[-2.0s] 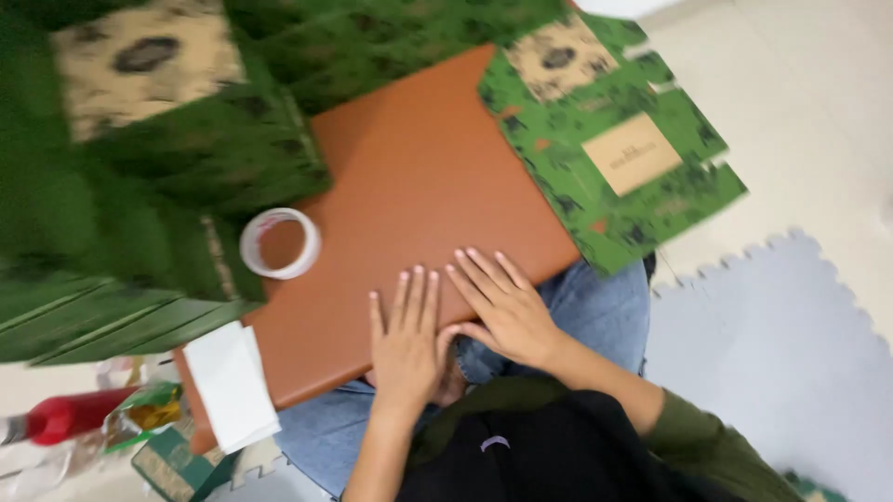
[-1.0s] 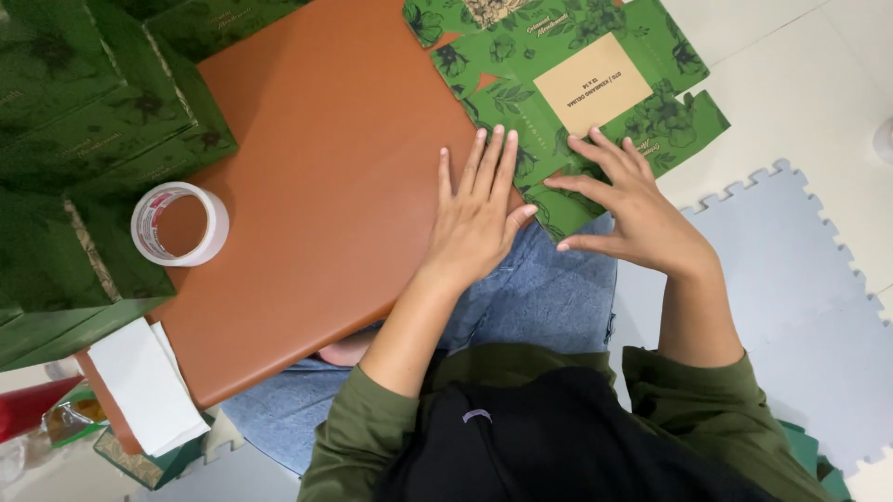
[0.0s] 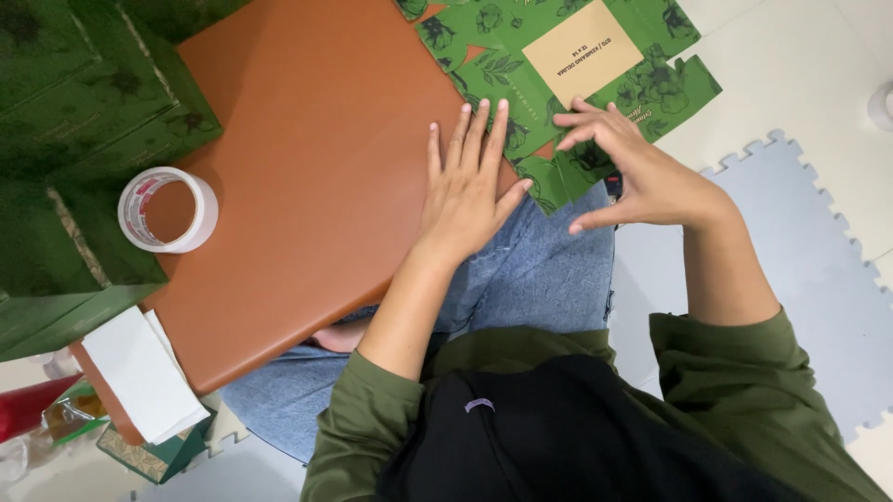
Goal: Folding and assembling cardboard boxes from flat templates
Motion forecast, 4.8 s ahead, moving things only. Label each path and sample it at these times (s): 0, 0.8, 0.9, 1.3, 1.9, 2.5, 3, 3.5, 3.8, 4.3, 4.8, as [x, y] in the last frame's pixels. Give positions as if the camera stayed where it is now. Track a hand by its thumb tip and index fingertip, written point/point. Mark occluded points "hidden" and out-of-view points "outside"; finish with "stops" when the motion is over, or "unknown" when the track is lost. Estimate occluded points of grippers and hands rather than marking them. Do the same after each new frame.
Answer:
green floral cardboard box: [565, 59] outside [476, 37] [371, 192] [326, 193] [313, 210] [338, 207] [337, 233] [336, 215] [339, 200] [352, 169]
left hand: [528, 181]/[500, 108] [479, 258]/[412, 175] [444, 289]/[375, 204] [305, 274]/[277, 224] [337, 298]/[315, 290] [353, 322]/[358, 323] [393, 341]/[351, 286] [364, 284]/[264, 252] [404, 260]/[360, 211] [395, 233]/[369, 191] [406, 202]/[381, 144]
right hand: [567, 233]/[559, 147] [754, 31]/[720, 138] [620, 110]/[609, 104] [512, 262]/[508, 256] [410, 300]/[402, 285] [424, 320]/[408, 306] [507, 225]/[451, 209] [438, 247]/[425, 203] [428, 259]/[421, 217] [427, 216]/[417, 151] [408, 120]/[373, 65]

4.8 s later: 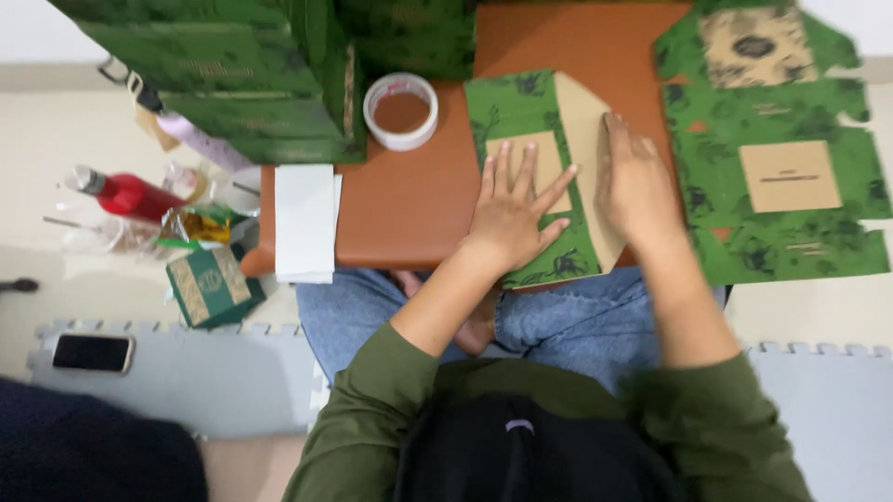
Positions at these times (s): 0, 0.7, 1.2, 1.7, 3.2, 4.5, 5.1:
green floral cardboard box: [547, 174] [564, 213] [557, 228] [557, 202] [582, 160] [581, 162] [577, 146]
left hand: [565, 221]/[571, 171] [528, 253]/[534, 247] [527, 276]/[534, 264] [516, 266]/[532, 245] [529, 273]/[544, 257] [568, 259]/[543, 250] [568, 255]/[547, 232]
right hand: [611, 163]/[612, 115] [646, 182]/[630, 146] [526, 200]/[539, 152] [633, 230]/[631, 160] [670, 285]/[743, 250] [630, 250]/[644, 233] [626, 196]/[615, 178]

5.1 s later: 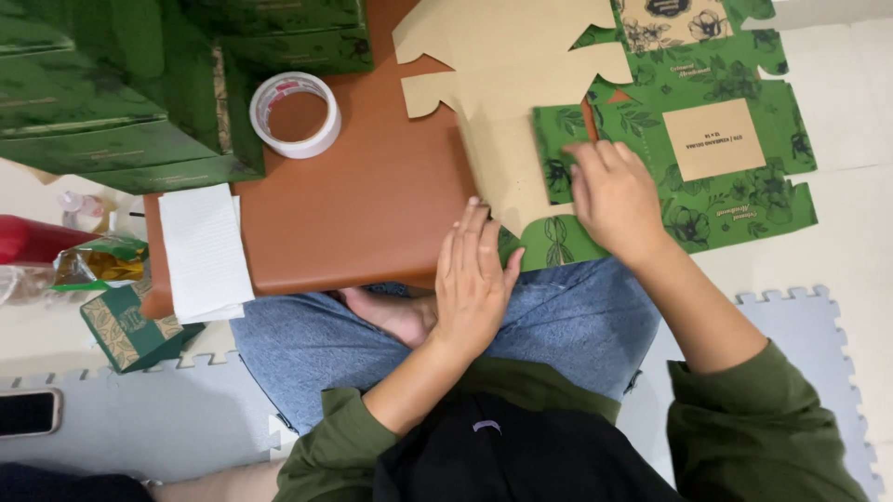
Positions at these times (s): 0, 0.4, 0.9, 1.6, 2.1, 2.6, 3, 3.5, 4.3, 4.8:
green floral cardboard box: [519, 119] [530, 120] [532, 129] [533, 117] [532, 112] [531, 122] [530, 128] [542, 114] [450, 172] [437, 185]
left hand: [522, 240]/[495, 218] [523, 215]/[512, 185] [507, 166]/[485, 112] [505, 166]/[475, 93] [491, 102]/[468, 76] [503, 76]/[478, 42] [481, 36]/outside [459, 18]/outside [334, 233]/[322, 213] [480, 259]/[484, 253]
right hand: [578, 166]/[565, 147] [559, 133]/[590, 89] [570, 127]/[569, 81] [560, 75]/[567, 33] [561, 66]/[541, 26] [545, 39]/[526, 2] [549, 42]/[524, 4] [570, 0]/outside [631, 235]/[606, 209] [623, 255]/[603, 237]

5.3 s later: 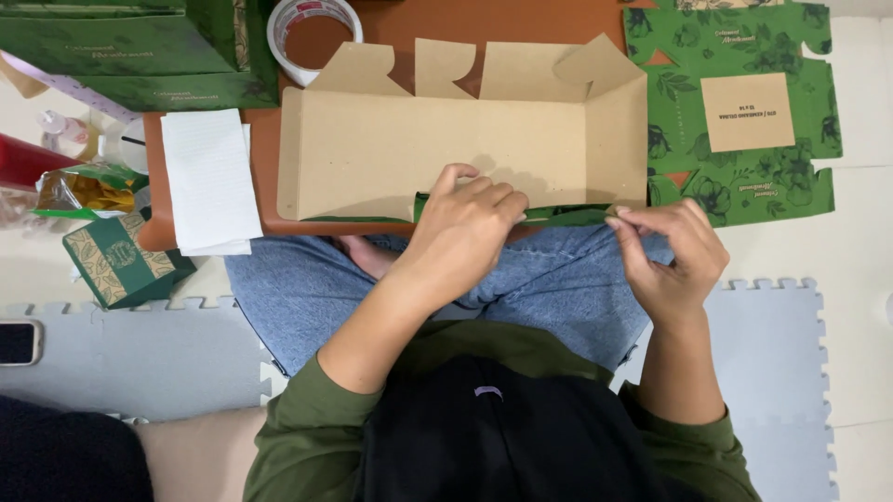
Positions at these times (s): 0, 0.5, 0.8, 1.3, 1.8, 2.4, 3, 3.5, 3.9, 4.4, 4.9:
green floral cardboard box: [467, 139] [465, 145] [468, 152] [550, 163] [490, 110] [482, 136] [480, 120] [487, 118] [499, 109] [486, 100] [487, 117]
left hand: [517, 207]/[518, 211] [530, 212]/[529, 216] [536, 229]/[534, 235] [522, 253]/[522, 248] [468, 296]/[476, 230] [439, 270]/[435, 266] [443, 222]/[437, 222] [432, 224]/[426, 217] [435, 223]/[433, 213] [437, 224]/[440, 217] [426, 238]/[417, 190]
right hand: [612, 210]/[618, 212] [601, 220]/[598, 227] [641, 212]/[606, 206] [707, 241]/[729, 241] [463, 298]/[466, 262] [494, 214]/[494, 209] [495, 204]/[478, 193] [576, 180]/[549, 177] [513, 175]/[505, 172] [483, 199]/[464, 187] [586, 118]/[570, 96]

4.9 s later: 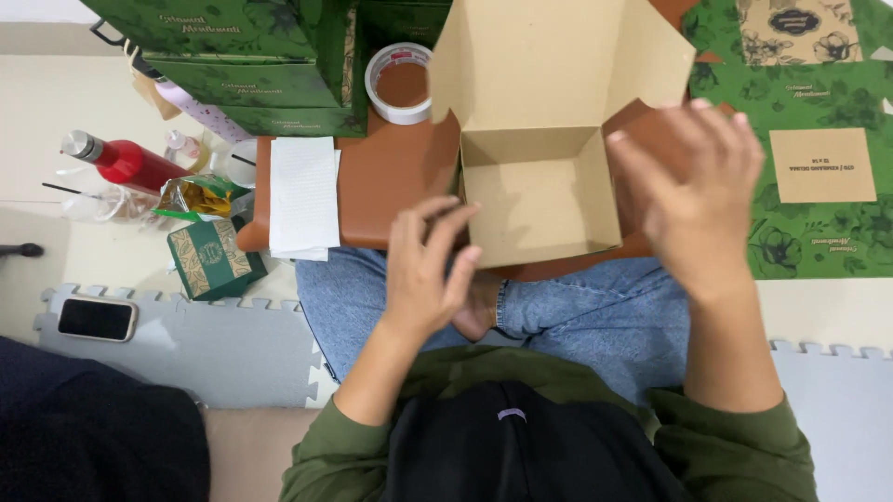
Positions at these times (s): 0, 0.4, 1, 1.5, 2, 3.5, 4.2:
green floral cardboard box: [541, 146] [571, 142] [569, 133] [567, 133] [583, 123] stops
white folded paper napkin: [303, 197] [303, 197] [303, 197] [303, 197] [303, 197] [342, 246] [573, 161]
left hand: [478, 250]/[474, 207] [521, 267]/[554, 242] [541, 219]/[537, 219] [553, 219]/[543, 219] [573, 285]/[559, 229] [326, 259]/[339, 248] [519, 134]/[531, 150]
right hand: [632, 152]/[618, 132] [596, 245]/[581, 217] [597, 236]/[576, 209] [602, 239]/[573, 216] [593, 264]/[617, 212] [360, 245]/[349, 215] [597, 141]/[595, 155]

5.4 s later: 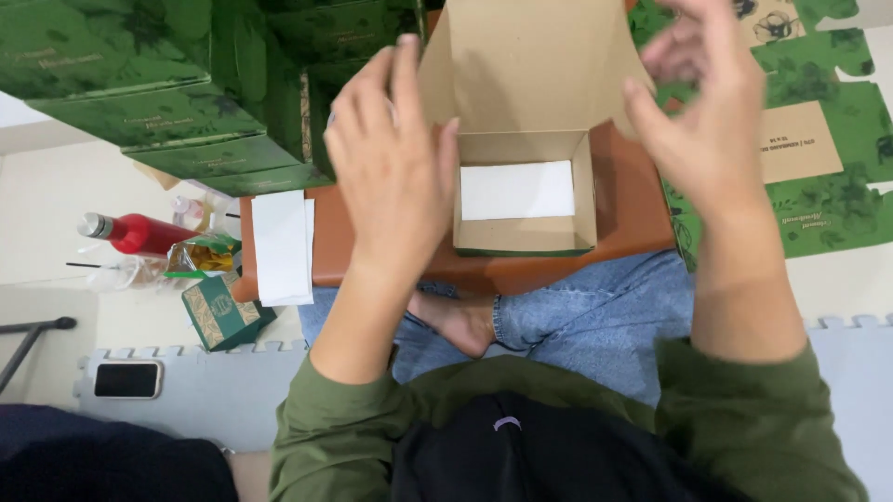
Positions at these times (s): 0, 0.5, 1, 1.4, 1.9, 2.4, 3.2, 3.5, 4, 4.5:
green floral cardboard box: [527, 153] [534, 184] [536, 190] [530, 187] [532, 186] [528, 188] outside outside outside hidden
left hand: [451, 126]/[405, 40] [441, 182]/[427, 114] [454, 221]/[453, 145] [450, 249]/[452, 195] [474, 238]/[471, 226] [471, 254]/[466, 247] outside outside outside [495, 231]/[482, 172]
right hand: [634, 88]/outside [632, 170]/[625, 110] [608, 223]/[597, 152] [627, 237]/[619, 196] [595, 232]/[595, 226] [592, 252]/[585, 242] outside outside outside [508, 217]/[521, 138]

